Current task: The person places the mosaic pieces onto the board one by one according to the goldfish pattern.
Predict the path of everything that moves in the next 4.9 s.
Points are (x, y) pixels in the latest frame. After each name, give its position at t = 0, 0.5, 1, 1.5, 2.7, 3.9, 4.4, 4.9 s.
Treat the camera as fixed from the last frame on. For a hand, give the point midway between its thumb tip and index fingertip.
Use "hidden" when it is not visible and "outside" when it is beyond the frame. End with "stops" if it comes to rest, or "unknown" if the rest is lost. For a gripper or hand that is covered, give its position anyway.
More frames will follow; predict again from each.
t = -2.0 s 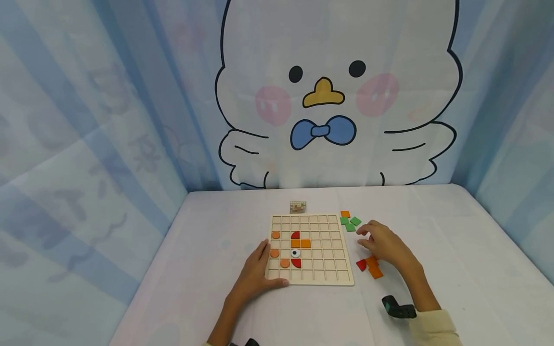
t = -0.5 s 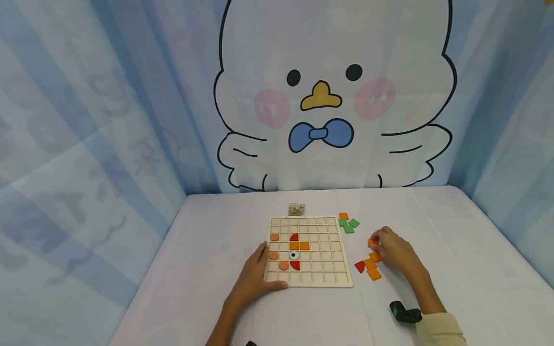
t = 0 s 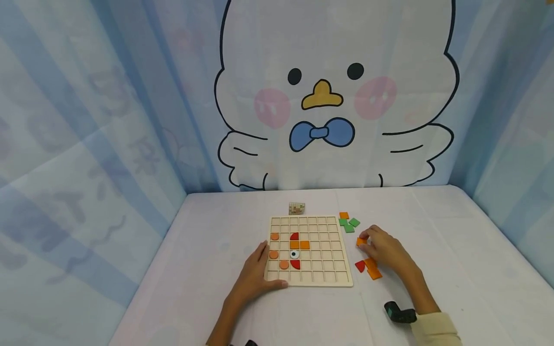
orange square tile: (362, 241) (345, 246) (324, 252) (308, 252) stops
right hand: (360, 244) (344, 246) (322, 252) (307, 253) (305, 255) (330, 247) (357, 248) (370, 258)

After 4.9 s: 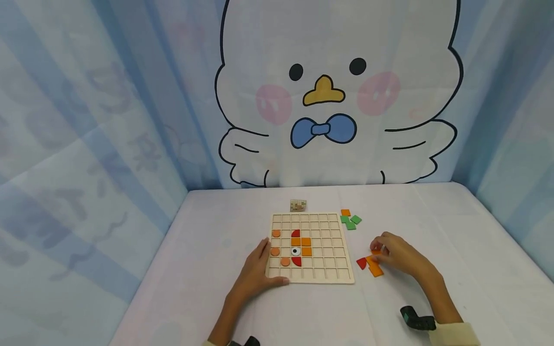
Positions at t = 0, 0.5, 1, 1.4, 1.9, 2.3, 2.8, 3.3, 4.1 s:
orange square tile: (377, 252) (378, 253) (380, 251) (381, 250) (375, 247) (362, 249) (339, 252) (318, 257) (307, 260)
right hand: (371, 256) (373, 255) (378, 255) (379, 253) (373, 251) (360, 250) (338, 254) (317, 258) (305, 261)

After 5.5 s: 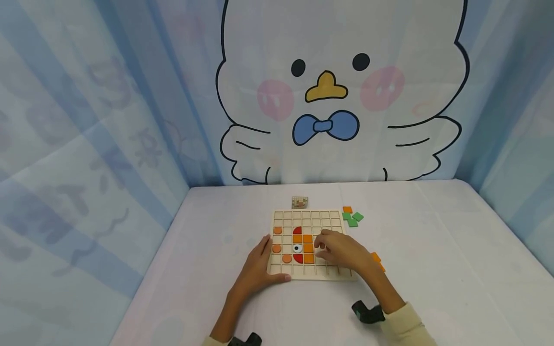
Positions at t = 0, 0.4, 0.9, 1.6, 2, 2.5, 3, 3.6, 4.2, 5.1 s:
orange square tile: (376, 257) (376, 257) (376, 257) (373, 258) (373, 257) (373, 250) (373, 249) (350, 242) (328, 241) (319, 239)
right hand: (317, 252) (341, 245) (364, 249) (374, 258) (370, 259) (374, 255) (373, 252) (351, 243) (329, 241) (318, 239)

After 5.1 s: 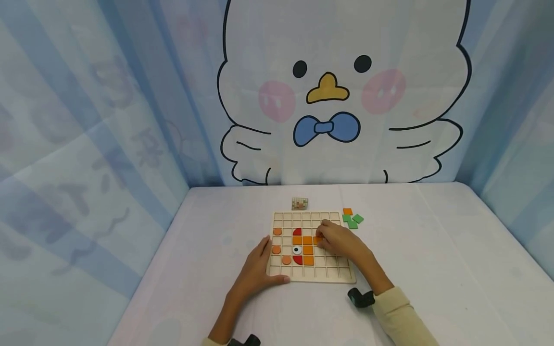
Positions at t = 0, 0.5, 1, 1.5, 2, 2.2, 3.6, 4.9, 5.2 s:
orange square tile: (347, 211) (347, 211) (347, 211) (347, 211) (348, 211) (348, 210) (341, 211) (328, 247) (323, 248)
right hand: (318, 240) (318, 240) (336, 223) (352, 211) (350, 210) (349, 210) (343, 213) (329, 247) (325, 249)

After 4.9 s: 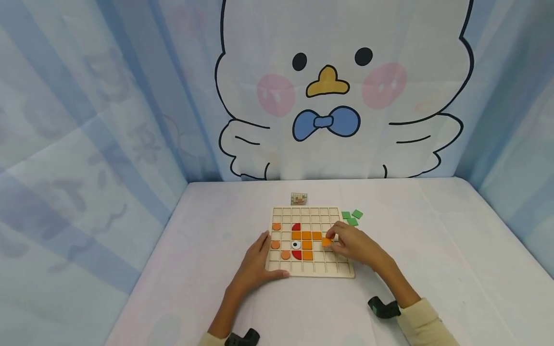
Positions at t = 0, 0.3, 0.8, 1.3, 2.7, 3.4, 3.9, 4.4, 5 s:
right hand: (329, 243) (325, 244) (320, 245) (319, 245) (331, 242) (358, 248) (371, 264) stops

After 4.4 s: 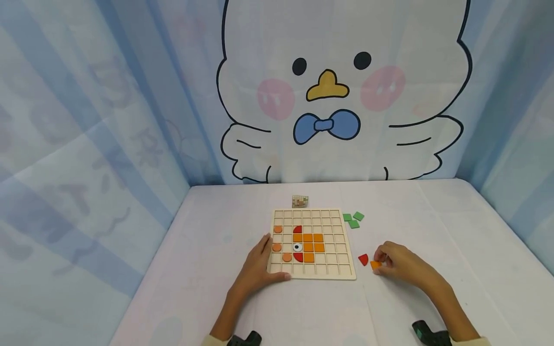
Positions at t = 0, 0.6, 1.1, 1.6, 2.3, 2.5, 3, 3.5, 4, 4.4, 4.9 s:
orange square tile: (377, 265) (374, 266) (363, 259) (342, 258) (322, 257) stops
right hand: (374, 268) (372, 267) (361, 260) (341, 259) (321, 257) (320, 258) (319, 258) (319, 258) (318, 258) (325, 247) (350, 228)

